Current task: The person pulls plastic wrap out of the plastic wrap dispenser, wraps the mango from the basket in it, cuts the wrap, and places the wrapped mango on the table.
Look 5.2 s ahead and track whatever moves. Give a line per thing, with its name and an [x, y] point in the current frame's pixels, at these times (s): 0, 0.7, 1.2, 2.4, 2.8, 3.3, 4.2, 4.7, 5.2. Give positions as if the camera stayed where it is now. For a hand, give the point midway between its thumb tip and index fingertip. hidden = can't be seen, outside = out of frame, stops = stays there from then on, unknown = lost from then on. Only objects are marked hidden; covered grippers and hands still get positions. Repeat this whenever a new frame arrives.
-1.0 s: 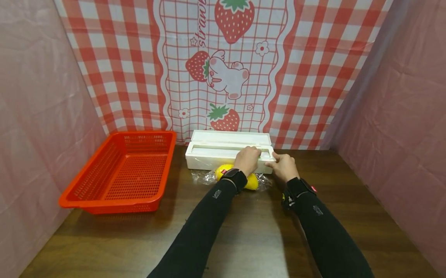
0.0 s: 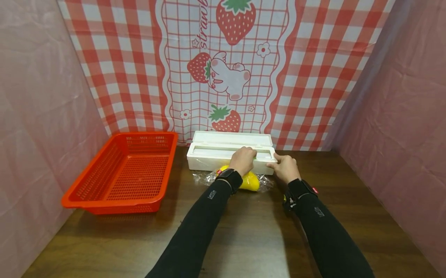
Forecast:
small green cutter slider: hidden [248, 160] [244, 159] [235, 158] [233, 157] hidden hidden hidden [212, 154]
left hand: [257, 158] [249, 158] [246, 158] [237, 158] [235, 158] [233, 158] [225, 159] [218, 157] [214, 156]

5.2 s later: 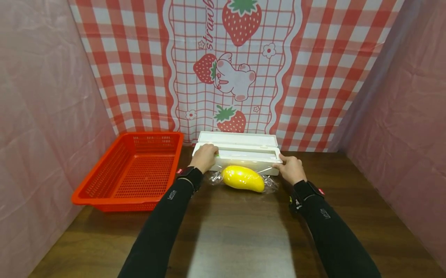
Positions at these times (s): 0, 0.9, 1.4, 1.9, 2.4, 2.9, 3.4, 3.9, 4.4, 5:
left hand: [219, 157] [221, 155] [218, 155] [212, 153] [209, 154] [207, 154] stops

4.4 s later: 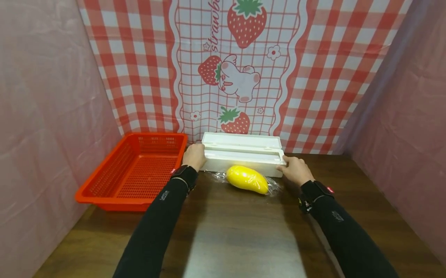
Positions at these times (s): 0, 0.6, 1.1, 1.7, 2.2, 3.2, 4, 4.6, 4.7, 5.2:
yellow mango in clear plastic wrap: [247, 179] [247, 179] [247, 179] [249, 179] [247, 178] [245, 182] [244, 187] stops
left hand: [208, 153] [208, 155] [227, 155] [248, 172] [249, 175] [249, 181] [247, 187] [247, 189] [248, 189] [249, 185]
right hand: [283, 161] [281, 165] [273, 168] [260, 171] [254, 175] [249, 184] [248, 190] stops

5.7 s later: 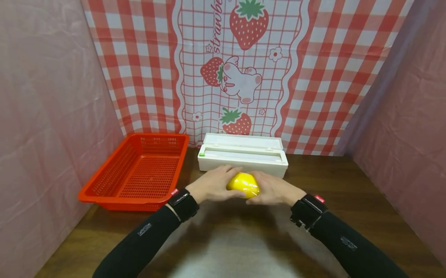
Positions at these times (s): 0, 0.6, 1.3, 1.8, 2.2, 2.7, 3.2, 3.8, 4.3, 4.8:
yellow mango in clear plastic wrap: [245, 185] [247, 182] [250, 175] [250, 171] [246, 173] [244, 177] [242, 178] [240, 181] [240, 183] [241, 185]
left hand: [248, 180] [231, 166] [221, 163] [230, 173] [238, 177] [234, 167] [233, 162] [237, 163] [247, 175] [246, 184]
right hand: [250, 189] [254, 187] [255, 182] [254, 178] [251, 180] [248, 183] [246, 185] [244, 186] [243, 188] [243, 190]

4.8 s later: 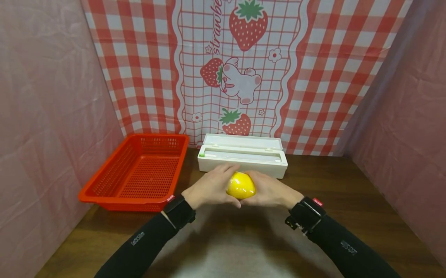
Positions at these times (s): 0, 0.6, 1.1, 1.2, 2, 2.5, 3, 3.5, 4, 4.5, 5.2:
left hand: [246, 184] [245, 189] [246, 193] [246, 193] [246, 193] [245, 191] [243, 189] [242, 185] [240, 183] [240, 181] [244, 184]
right hand: [243, 190] [243, 192] [244, 194] [244, 194] [243, 192] [247, 188] [257, 176] [269, 163] [270, 167] [265, 172] [261, 167]

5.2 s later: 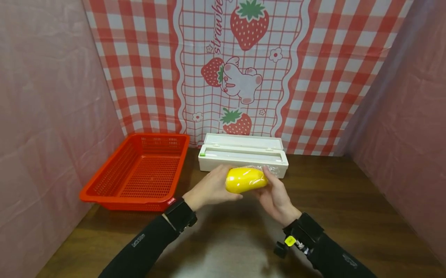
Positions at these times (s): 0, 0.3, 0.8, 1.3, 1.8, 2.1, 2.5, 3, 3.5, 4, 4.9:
yellow mango in clear plastic wrap: [245, 179] [248, 181] [248, 181] [248, 183] [246, 183] [245, 184] [245, 185] [244, 188] [244, 188] [243, 190] [241, 196]
left hand: [244, 183] [245, 185] [246, 185] [246, 186] [245, 187] [244, 188] [244, 189] [244, 190] [244, 191] [244, 190] [241, 197]
right hand: [262, 166] [263, 166] [263, 163] [259, 166] [254, 171] [252, 174] [249, 175] [244, 186] [244, 188] [245, 189] [246, 195]

